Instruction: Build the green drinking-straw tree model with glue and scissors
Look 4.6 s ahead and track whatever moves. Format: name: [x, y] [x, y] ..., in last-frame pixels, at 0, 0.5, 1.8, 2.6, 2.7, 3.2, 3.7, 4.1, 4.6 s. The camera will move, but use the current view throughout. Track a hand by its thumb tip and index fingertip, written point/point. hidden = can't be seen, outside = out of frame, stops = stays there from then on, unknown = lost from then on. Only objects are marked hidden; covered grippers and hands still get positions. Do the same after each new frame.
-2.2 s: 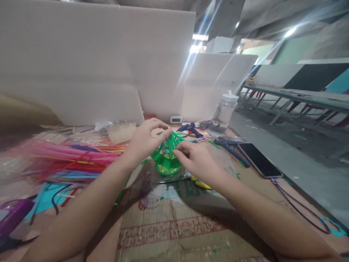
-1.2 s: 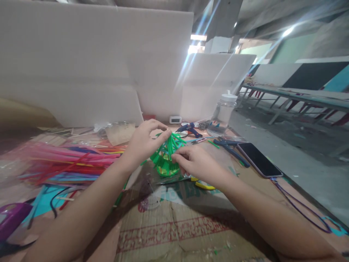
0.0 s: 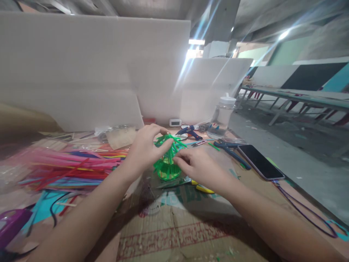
green straw tree model: [167, 159] [168, 160] [168, 157] [170, 152] stops
short green straw piece: [171, 151] [170, 152] [177, 139] hidden hidden hidden hidden hidden [170, 146]
left hand: [170, 139]/[168, 136] [168, 138]/[168, 136] [166, 130]/[166, 133] [162, 135]/[162, 134] [164, 135]/[164, 132] [161, 131]/[161, 135] [168, 137]/[169, 135] [175, 140]/[176, 141] [165, 131]/[169, 130]
right hand: [176, 159]/[183, 170] [174, 161]/[180, 172] [180, 154]/[183, 165] [195, 134]/[196, 128] [194, 132]/[195, 128] [187, 135]/[188, 132] [210, 124]/[210, 124] [177, 161]/[180, 170] [177, 156]/[179, 164]

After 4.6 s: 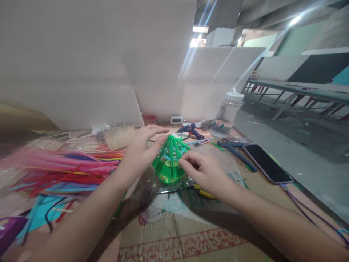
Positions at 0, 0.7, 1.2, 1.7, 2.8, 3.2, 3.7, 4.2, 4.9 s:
left hand: [167, 135]/[170, 133] [172, 139]/[171, 137] stops
right hand: [179, 162]/[182, 171] [175, 162]/[176, 169] [175, 166]/[176, 176] [175, 167]/[178, 172] [177, 169]/[178, 160] [177, 167]/[177, 161] [175, 167]/[177, 177] [176, 167]/[182, 179] [184, 158]/[183, 156]

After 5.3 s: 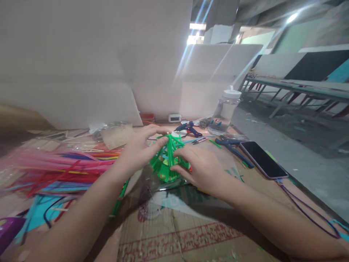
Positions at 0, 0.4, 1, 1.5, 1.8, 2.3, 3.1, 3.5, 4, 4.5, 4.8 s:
short green straw piece: [170, 151] [170, 152] [169, 152] [170, 153] [169, 152] [170, 152] [170, 151] [171, 151] [170, 151] [176, 146] [179, 154]
left hand: [168, 137]/[170, 135] [168, 137]/[171, 134] [169, 138]/[169, 136] [169, 138]/[169, 136] [168, 137]/[169, 135] [169, 137]/[169, 135] [170, 136]/[170, 134] [171, 136]/[173, 134] [169, 136]/[172, 134] [168, 134]/[170, 127] [174, 140]/[174, 142]
right hand: [173, 168]/[175, 158] [173, 166]/[171, 149] [173, 166]/[176, 163] [174, 166]/[179, 173] [183, 161]/[187, 163] [182, 161]/[182, 161] [204, 153]/[206, 155] [185, 157]/[183, 151] [173, 164]/[172, 156] [186, 164]/[180, 162] [192, 172]/[182, 172]

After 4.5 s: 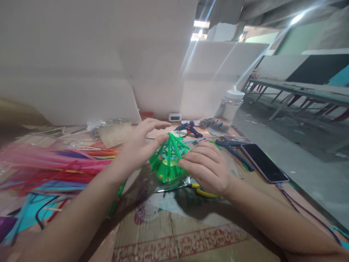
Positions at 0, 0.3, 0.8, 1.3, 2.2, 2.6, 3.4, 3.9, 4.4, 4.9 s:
scissors with red and yellow handles: [191, 186] [191, 186] [191, 186] [191, 184] [213, 187] [211, 185] [201, 193] [192, 185] stops
blue hot glue gun: [188, 127] [188, 127] [188, 127] [188, 127] [188, 127] [188, 127] [188, 127] [188, 127] [188, 127] [209, 117]
short green straw piece: [176, 148] [179, 157] [170, 155] [162, 148] [162, 164] [164, 163] [164, 155] [159, 151] [155, 147] hidden
left hand: [168, 135]/[171, 127] [175, 142]/[175, 144] [171, 138]/[171, 143] [161, 130]/[158, 138] [168, 141]/[164, 151] [169, 141]/[167, 150] [165, 137]/[163, 143] [161, 134]/[159, 137] [158, 134]/[159, 135] [163, 142]/[161, 144]
right hand: [186, 167]/[180, 165] [193, 177]/[183, 177] [182, 174]/[176, 171] [208, 182]/[190, 175] [217, 213]/[207, 189] [214, 207]/[204, 189] [204, 207]/[197, 190] [203, 156]/[205, 159] [187, 134]/[191, 131] [200, 125]/[197, 123]

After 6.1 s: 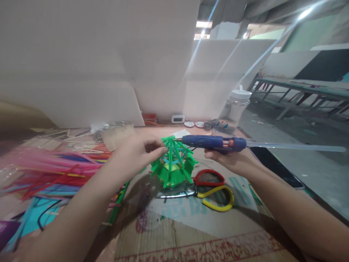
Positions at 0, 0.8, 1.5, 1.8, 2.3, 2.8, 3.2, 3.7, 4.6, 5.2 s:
blue hot glue gun: [214, 143] [213, 145] [213, 145] [214, 145] [213, 147] [215, 150] [213, 153] [211, 156] [208, 157] [208, 154]
right hand: [199, 151]/[202, 149] [197, 154]/[200, 149] [198, 153]/[207, 153] [199, 152]/[209, 153] [199, 155]/[204, 152] [202, 161]/[206, 156] [208, 168]/[204, 161] [206, 169]/[201, 161] [203, 170]/[201, 162] [201, 168]/[197, 158]

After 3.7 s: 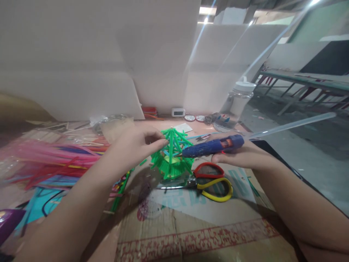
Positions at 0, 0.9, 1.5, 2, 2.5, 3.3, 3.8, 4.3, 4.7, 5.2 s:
blue hot glue gun: [214, 146] [212, 147] [212, 145] [213, 147] [212, 146] [213, 147] [213, 144] [213, 141] stops
right hand: [207, 161]/[202, 154] [204, 162]/[202, 155] [202, 160]/[198, 150] [206, 161]/[205, 156] [203, 159]/[200, 152] [204, 162]/[200, 155] [203, 159]/[205, 152] [201, 155]/[206, 149] [201, 153]/[205, 148] [204, 155]/[209, 154]

